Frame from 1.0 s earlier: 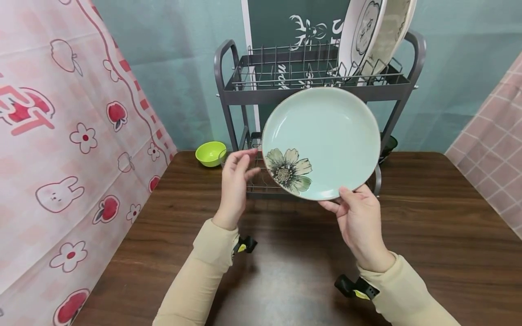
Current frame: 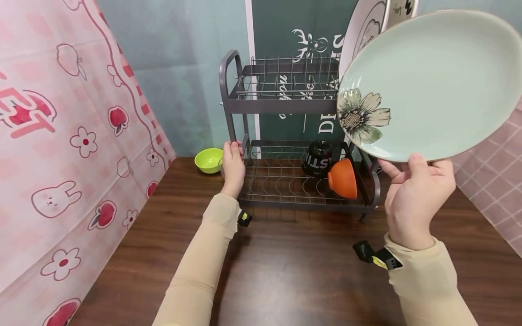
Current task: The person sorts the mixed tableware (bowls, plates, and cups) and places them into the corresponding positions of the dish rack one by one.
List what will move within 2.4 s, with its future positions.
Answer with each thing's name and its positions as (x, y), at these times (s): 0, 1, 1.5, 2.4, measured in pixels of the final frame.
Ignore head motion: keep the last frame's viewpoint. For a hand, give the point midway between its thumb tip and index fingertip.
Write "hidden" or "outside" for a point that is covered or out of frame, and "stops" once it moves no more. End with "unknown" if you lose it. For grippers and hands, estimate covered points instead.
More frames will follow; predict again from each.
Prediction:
pale green plate with flower print: (430, 86) (433, 47) (410, 32) hidden
right hand: (426, 144) (437, 101) (428, 61) unknown

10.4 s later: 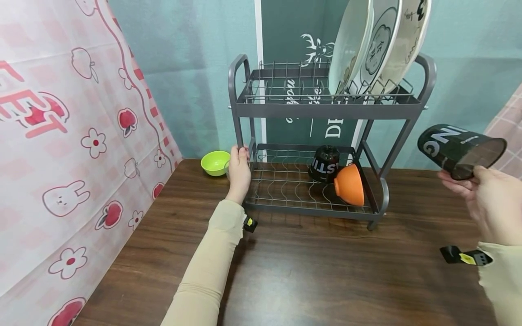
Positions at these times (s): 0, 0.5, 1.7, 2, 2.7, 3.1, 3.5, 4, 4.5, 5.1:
black mug with lettering: hidden hidden (344, 187) (335, 191) (316, 177) (303, 172) (296, 169) (292, 162) (297, 162) (301, 161)
left hand: (249, 147) (250, 146) (325, 182) (329, 187) (313, 171) (303, 165) (297, 162) (297, 156) (301, 156) (304, 155)

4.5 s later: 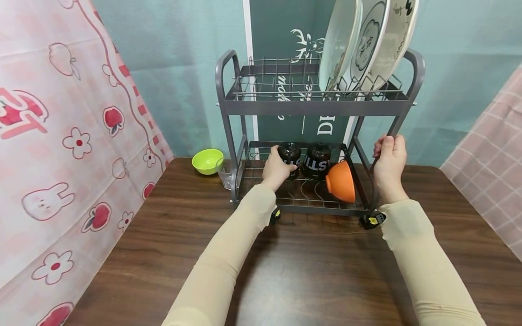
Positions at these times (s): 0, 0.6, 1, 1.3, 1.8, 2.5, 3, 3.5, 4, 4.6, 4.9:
left hand: (292, 154) (295, 152) (293, 154) (291, 150) (282, 152) (216, 155) (200, 163) (209, 169) (208, 169) (201, 175) (190, 171)

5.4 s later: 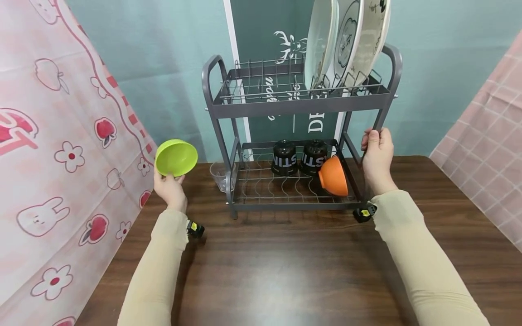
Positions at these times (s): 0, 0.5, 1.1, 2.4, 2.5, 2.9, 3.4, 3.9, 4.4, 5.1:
lime green bowl: (176, 158) (196, 161) (268, 187) (291, 209) (291, 210) (298, 208) (297, 201) (296, 183) (300, 177) (306, 175)
left hand: (165, 165) (181, 159) (251, 172) (281, 191) (282, 192) (294, 211) (301, 205) (306, 183) (311, 175) (317, 173)
right hand: (378, 128) (387, 138) (316, 169) (302, 189) (302, 190) (308, 195) (302, 195) (372, 144) (386, 117) (384, 121)

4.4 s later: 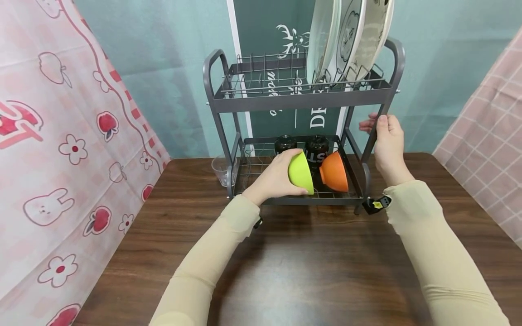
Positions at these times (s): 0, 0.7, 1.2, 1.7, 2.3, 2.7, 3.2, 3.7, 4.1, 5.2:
lime green bowl: (300, 173) (306, 171) (311, 170) (308, 171) (307, 172) stops
left hand: (311, 171) (317, 169) (322, 168) (320, 170) (318, 170) (318, 170) (311, 170) (273, 162) (207, 156) (227, 171)

